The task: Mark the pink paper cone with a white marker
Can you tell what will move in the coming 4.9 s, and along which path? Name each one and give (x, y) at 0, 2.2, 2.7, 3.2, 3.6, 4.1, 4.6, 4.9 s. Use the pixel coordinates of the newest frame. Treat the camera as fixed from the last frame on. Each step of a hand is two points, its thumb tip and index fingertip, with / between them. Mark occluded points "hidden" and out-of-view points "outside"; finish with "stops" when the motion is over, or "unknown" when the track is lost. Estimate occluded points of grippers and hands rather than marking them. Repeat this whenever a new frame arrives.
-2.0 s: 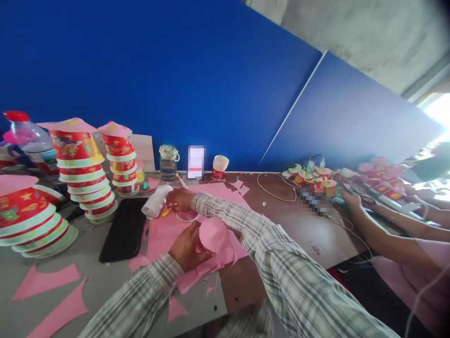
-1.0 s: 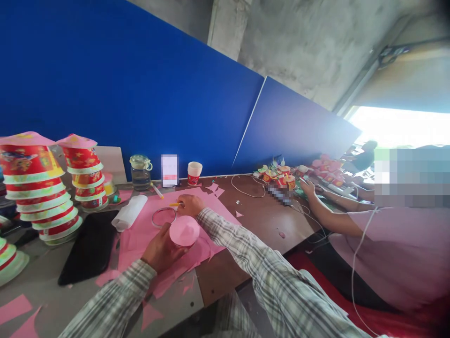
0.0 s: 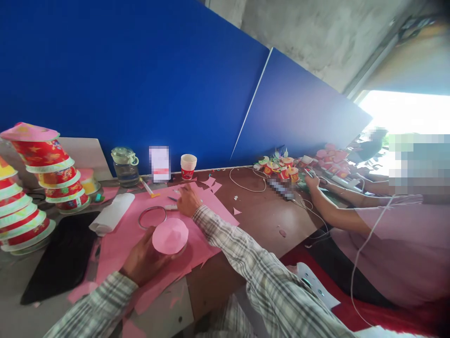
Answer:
right hand: (179, 197)/(178, 192) (193, 236)/(185, 231) (194, 234)/(185, 233) (196, 234)/(185, 230) (194, 233)/(185, 229) (195, 232)/(186, 230) (194, 236)/(185, 231) (190, 236)/(183, 231)

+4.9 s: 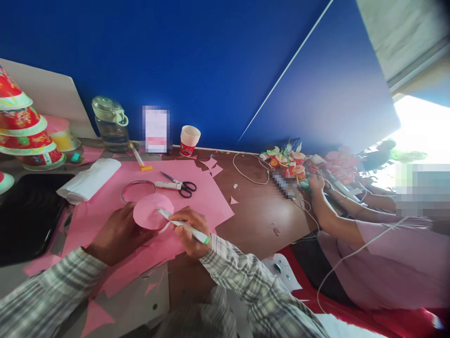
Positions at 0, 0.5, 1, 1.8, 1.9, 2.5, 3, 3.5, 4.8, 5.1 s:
white marker with green band: (185, 226) (186, 228) (193, 224) (187, 231) (186, 231) (188, 229) (192, 225) (191, 227) (197, 215) (192, 213)
right hand: (177, 228)/(170, 219) (178, 228)/(170, 223) (188, 222)/(180, 217) (178, 231)/(169, 226) (178, 232)/(169, 226) (179, 230)/(171, 225) (186, 221)/(178, 219) (183, 223)/(175, 220) (188, 213)/(187, 193) (181, 213)/(182, 193)

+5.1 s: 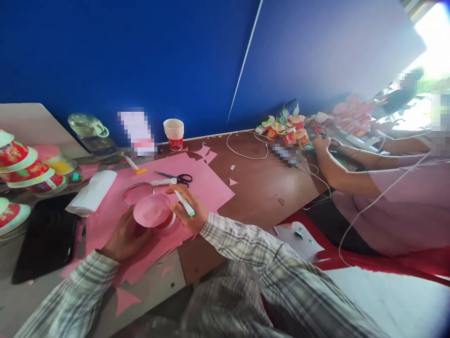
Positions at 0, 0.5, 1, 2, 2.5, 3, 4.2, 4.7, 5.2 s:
white marker with green band: (184, 203) (183, 202) (182, 203) (181, 203) (181, 202) (182, 206) (186, 209) (182, 224) (182, 219)
left hand: (156, 228)/(151, 205) (157, 234)/(148, 204) (159, 236)/(149, 202) (162, 230)/(149, 203) (158, 231)/(150, 204) (160, 240)/(150, 205) (156, 234)/(152, 211) unknown
right hand: (173, 205)/(171, 187) (173, 204)/(169, 190) (173, 205)/(168, 191) (173, 204)/(166, 198) (176, 205)/(174, 213) (177, 207)/(172, 210) (183, 213)/(174, 201) (174, 232)/(163, 222) (176, 227)/(165, 214)

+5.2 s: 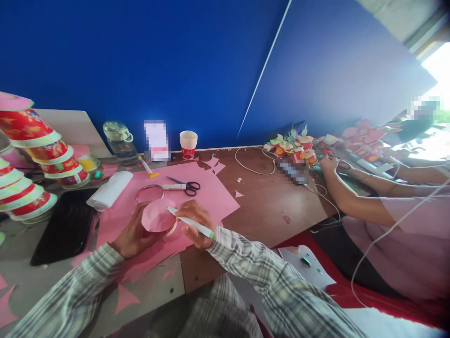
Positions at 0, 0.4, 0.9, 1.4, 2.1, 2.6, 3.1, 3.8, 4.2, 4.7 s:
right hand: (184, 228)/(175, 215) (183, 230)/(173, 219) (180, 233)/(170, 223) (182, 228)/(174, 223) (177, 230)/(170, 220) (181, 226)/(171, 221) (183, 223)/(175, 217) (182, 223)/(173, 218) (184, 225)/(176, 220) (182, 228)/(174, 224)

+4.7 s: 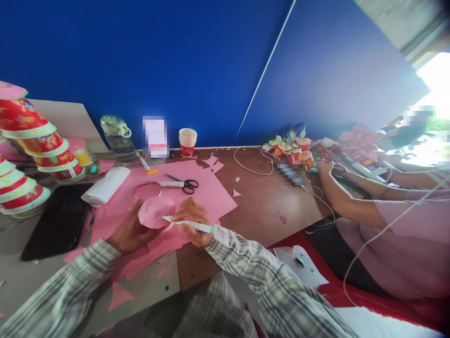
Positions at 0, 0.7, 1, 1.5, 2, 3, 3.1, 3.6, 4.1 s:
right hand: (180, 225)/(172, 221) (182, 223)/(174, 220) (182, 221)/(173, 220) (183, 219)/(176, 220) (184, 217)/(177, 218) (183, 218)/(176, 210) (181, 219)/(175, 211) (177, 221)/(171, 213) (182, 218)/(175, 212)

